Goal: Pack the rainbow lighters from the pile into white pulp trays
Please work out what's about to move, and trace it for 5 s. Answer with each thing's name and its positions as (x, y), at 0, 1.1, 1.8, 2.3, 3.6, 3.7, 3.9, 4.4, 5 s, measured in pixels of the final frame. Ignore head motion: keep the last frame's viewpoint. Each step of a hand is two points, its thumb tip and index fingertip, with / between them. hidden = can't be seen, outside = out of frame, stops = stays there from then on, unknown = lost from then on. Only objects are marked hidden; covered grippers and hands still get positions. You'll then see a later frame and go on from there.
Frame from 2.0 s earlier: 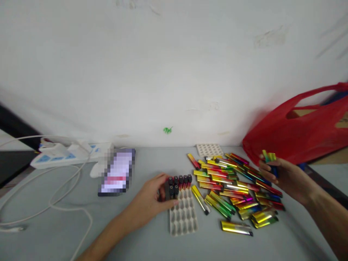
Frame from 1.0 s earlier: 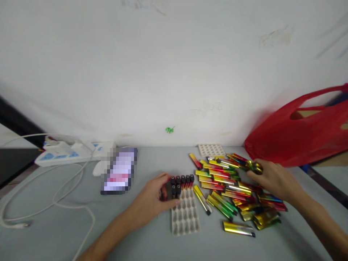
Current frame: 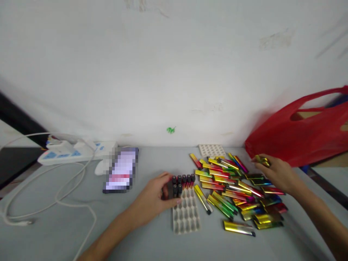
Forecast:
blue and gold lighter: (262, 160) (290, 174) (205, 177) (210, 174) (214, 167) (215, 169) (215, 171) (212, 178) (211, 181)
blue and gold lighter: (266, 162) (295, 176) hidden hidden hidden hidden hidden hidden hidden
right hand: (255, 163)/(253, 163) (278, 168)/(278, 181) (202, 176)/(206, 177) (204, 174)/(211, 169) (214, 171)/(212, 168) (213, 172)/(212, 169) (213, 164)/(213, 174) (211, 166)/(216, 189) (212, 166)/(215, 191)

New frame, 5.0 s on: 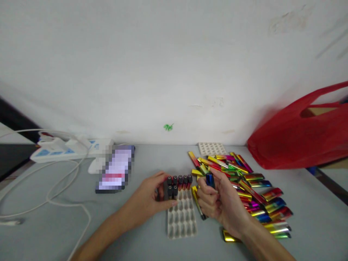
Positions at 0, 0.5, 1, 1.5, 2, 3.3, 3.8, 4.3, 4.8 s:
blue and gold lighter: (210, 182) (208, 183) (206, 180) (188, 194) (183, 195) (180, 190) stops
blue and gold lighter: hidden hidden hidden hidden hidden hidden (207, 178) (208, 178) (211, 171)
right hand: (210, 166)/(213, 193) (206, 171)/(210, 194) (207, 168)/(199, 183) (187, 199)/(183, 193) (184, 204)/(179, 192) (199, 183)/(195, 176) (204, 175)/(207, 174) (197, 175)/(202, 173) (208, 168)/(204, 171)

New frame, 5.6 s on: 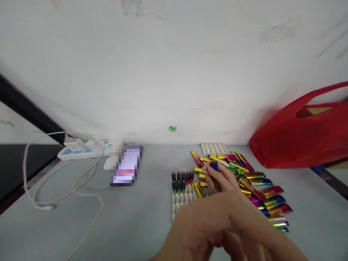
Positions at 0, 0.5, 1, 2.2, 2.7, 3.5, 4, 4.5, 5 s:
blue and gold lighter: hidden hidden hidden (211, 175) (214, 177) (210, 180) (210, 182) (201, 183) (193, 185)

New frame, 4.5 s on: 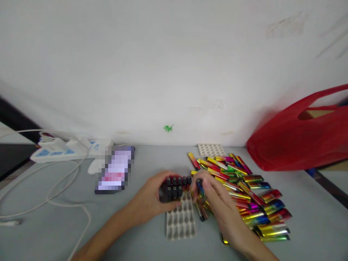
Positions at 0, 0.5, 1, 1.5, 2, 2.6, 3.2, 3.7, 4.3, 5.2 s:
blue and gold lighter: (199, 189) (190, 191) (189, 203) (183, 220) (184, 219) (187, 210) (187, 197) (188, 195) (186, 190) (186, 190)
blue and gold lighter: hidden hidden (219, 189) (219, 189) (219, 189) (219, 189) hidden hidden (212, 183) (203, 172)

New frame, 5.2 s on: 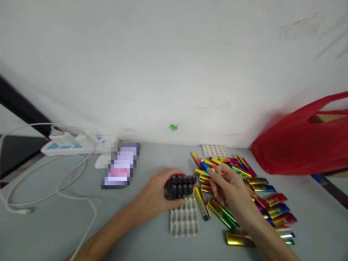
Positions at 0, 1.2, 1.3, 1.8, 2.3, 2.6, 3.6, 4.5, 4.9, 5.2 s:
blue and gold lighter: (209, 171) (213, 178) (214, 178) (215, 182) (214, 181) (214, 181) (215, 181) (200, 183) (196, 188) (196, 189)
right hand: (208, 168)/(216, 177) (215, 167)/(212, 188) (216, 167)/(215, 189) (213, 172)/(218, 193) (212, 169)/(215, 191) (214, 169)/(215, 191) (211, 170)/(215, 190) (199, 183)/(198, 184) (194, 192)/(193, 188) (194, 193)/(192, 190)

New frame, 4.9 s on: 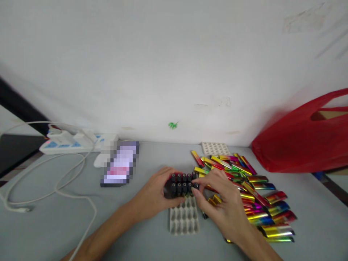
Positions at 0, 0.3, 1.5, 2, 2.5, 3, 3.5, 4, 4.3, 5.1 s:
white pulp tray with upright lighters: (184, 207) (184, 207) (184, 207) (179, 194) (179, 194) (183, 198) (183, 199) (185, 200) stops
blue and gold lighter: (196, 186) (196, 187) (188, 178) stops
silver and gold lighter: (201, 202) (201, 202) (201, 202) (198, 196) (204, 192) (207, 171) (207, 179) (209, 177) (213, 176) (214, 179)
left hand: (185, 199)/(185, 182) (185, 199)/(184, 181) (183, 199)/(185, 180) (179, 187)/(178, 167) (179, 188)/(178, 168) (181, 192)/(177, 162) (182, 218)/(181, 160) (180, 221)/(185, 168) (182, 221)/(187, 169) (182, 220)/(187, 172)
right hand: (194, 190)/(192, 186) (193, 191)/(192, 188) (204, 186)/(205, 191) (197, 189)/(201, 194) (198, 178)/(206, 188) (208, 169)/(200, 164) (205, 177)/(202, 177) (212, 166)/(203, 182) (212, 166)/(215, 189) (210, 169)/(216, 192)

